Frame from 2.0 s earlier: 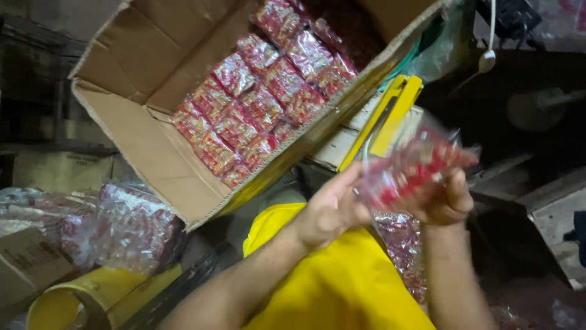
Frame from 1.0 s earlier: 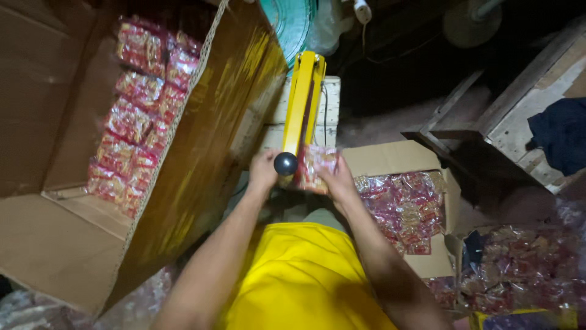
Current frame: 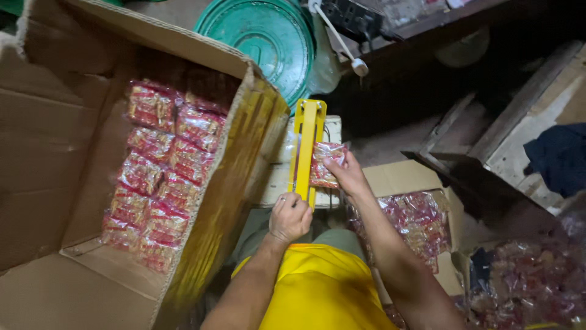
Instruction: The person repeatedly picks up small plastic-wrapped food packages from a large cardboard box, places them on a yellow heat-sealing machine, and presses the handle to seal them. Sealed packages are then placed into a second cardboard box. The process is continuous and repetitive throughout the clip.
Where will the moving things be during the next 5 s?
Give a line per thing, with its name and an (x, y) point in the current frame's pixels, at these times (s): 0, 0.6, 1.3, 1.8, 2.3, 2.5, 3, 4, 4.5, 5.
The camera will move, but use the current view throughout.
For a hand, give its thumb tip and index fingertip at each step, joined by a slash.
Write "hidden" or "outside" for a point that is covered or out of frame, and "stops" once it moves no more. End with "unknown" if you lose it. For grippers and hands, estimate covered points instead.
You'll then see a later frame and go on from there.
red plastic-wrapped snack pack: (327, 165) (332, 168) outside hidden hidden hidden hidden hidden hidden hidden
red plastic-wrapped snack pack: (191, 201) (191, 201) (191, 201) (191, 201) (191, 201) (207, 191) (202, 271) (326, 187) (331, 164) (330, 163)
left hand: (313, 213)/(307, 211) (312, 222)/(299, 197) outside outside (196, 177)/(199, 153) (230, 187)/(222, 151) (238, 280)/(203, 219) (289, 166)/(286, 161) (317, 212)/(308, 214) (317, 217)/(311, 214)
right hand: (321, 162)/(332, 153) (325, 169)/(337, 152) (259, 281)/(244, 213) (262, 235)/(255, 207) (281, 235)/(271, 212) (294, 236)/(284, 214) (302, 279)/(284, 224) (325, 175)/(331, 170) (327, 159)/(335, 154) (329, 161)/(333, 158)

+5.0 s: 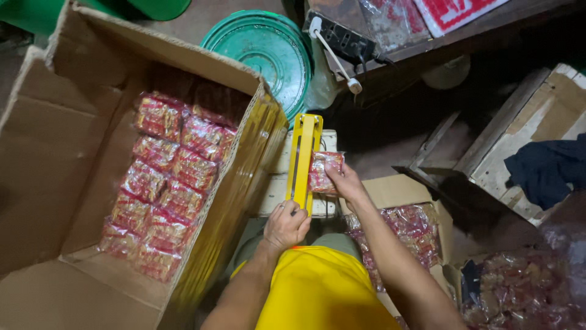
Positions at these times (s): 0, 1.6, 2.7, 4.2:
yellow heat sealer handle: (304, 163) (317, 160) stops
red plastic-wrapped snack pack: (326, 172) (356, 200) hidden hidden
left hand: (313, 224)/(307, 221) (304, 236)/(293, 194) outside outside
right hand: (325, 171)/(329, 170) (350, 200)/(337, 198) (276, 253)/(265, 237) outside

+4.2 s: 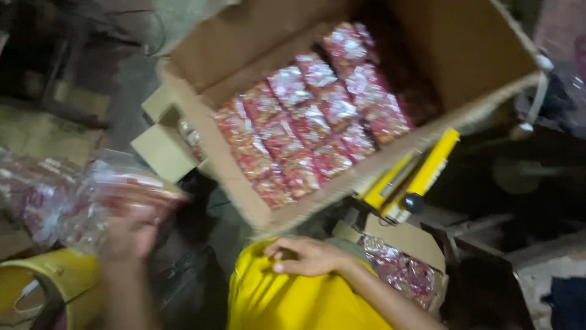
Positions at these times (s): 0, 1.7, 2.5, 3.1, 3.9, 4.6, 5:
red plastic-wrapped snack pack: (133, 194) hidden (380, 284) (462, 280) (440, 261) (419, 221) (438, 200)
left hand: (153, 218)/(127, 203) (233, 175)/(235, 174) (268, 178)/(263, 167) (483, 283)/(475, 266) (451, 235)/(442, 235) (407, 186)/(400, 188) (438, 182)/(419, 178)

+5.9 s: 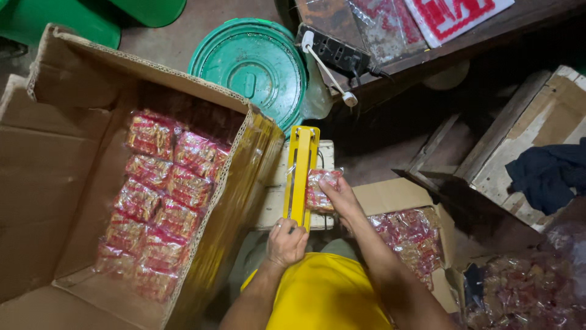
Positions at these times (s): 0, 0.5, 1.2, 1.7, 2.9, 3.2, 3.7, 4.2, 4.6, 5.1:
red plastic-wrapped snack pack: (322, 190) (333, 189) outside hidden hidden hidden hidden hidden hidden hidden
red plastic-wrapped snack pack: (151, 136) (151, 136) (151, 136) (151, 136) (116, 143) (266, 254) (328, 263) (318, 222) (324, 186) (326, 190)
left hand: (309, 239)/(305, 237) (303, 253)/(289, 224) outside outside (143, 159)/(94, 143) (278, 285)/(237, 268) (315, 260)/(318, 258) (290, 202)/(291, 207) (301, 215)/(297, 213) (312, 236)/(307, 237)
right hand: (319, 185)/(324, 181) (326, 190)/(332, 182) (286, 256)/(263, 224) (276, 234)/(270, 210) (279, 240)/(272, 227) (311, 278)/(287, 217) (342, 257)/(332, 237) (311, 228)/(319, 220) (308, 185)/(317, 180) (314, 187)/(324, 182)

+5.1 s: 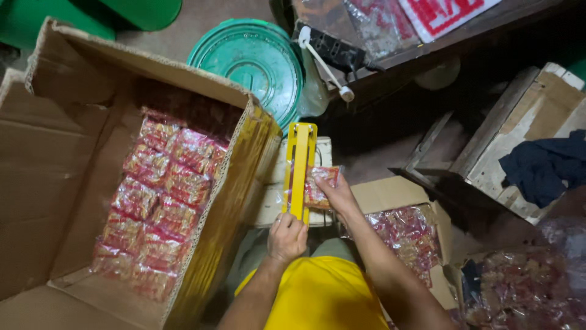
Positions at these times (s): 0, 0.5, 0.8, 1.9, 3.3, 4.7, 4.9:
red plastic-wrapped snack pack: (321, 187) (322, 186) (334, 202) hidden hidden hidden hidden
red plastic-wrapped snack pack: (213, 173) (213, 173) (213, 173) (213, 173) (312, 275) (319, 226) (322, 209)
left hand: (308, 233)/(303, 234) (310, 234)/(305, 231) (283, 244)/(277, 226) outside (314, 308)/(302, 258) (292, 213)/(292, 209) (293, 191)/(289, 188)
right hand: (310, 184)/(320, 180) (308, 181)/(318, 175) (335, 202)/(340, 186) (305, 208)/(300, 205) (328, 297)/(306, 248) (316, 229)/(324, 212) (315, 208)/(329, 195)

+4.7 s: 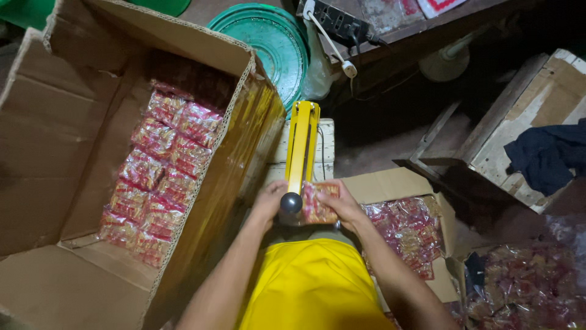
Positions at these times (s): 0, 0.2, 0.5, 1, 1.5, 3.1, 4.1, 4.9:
red plastic-wrapped snack pack: (319, 203) (322, 185) (321, 162) (324, 163) (323, 160) hidden hidden hidden
red plastic-wrapped snack pack: hidden hidden hidden hidden hidden hidden (139, 115) (319, 231)
left hand: (293, 190)/(293, 186) (293, 167)/(290, 165) (309, 200)/(303, 208) (310, 207)/(303, 211) (313, 207)/(303, 209) outside (168, 137)/(131, 126) (298, 227)/(299, 226)
right hand: (316, 203)/(324, 189) (315, 182)/(330, 172) (303, 157)/(323, 148) (314, 157)/(327, 156) (312, 153)/(327, 150) (283, 190)/(282, 174) (268, 227)/(266, 192) (328, 231)/(327, 213)

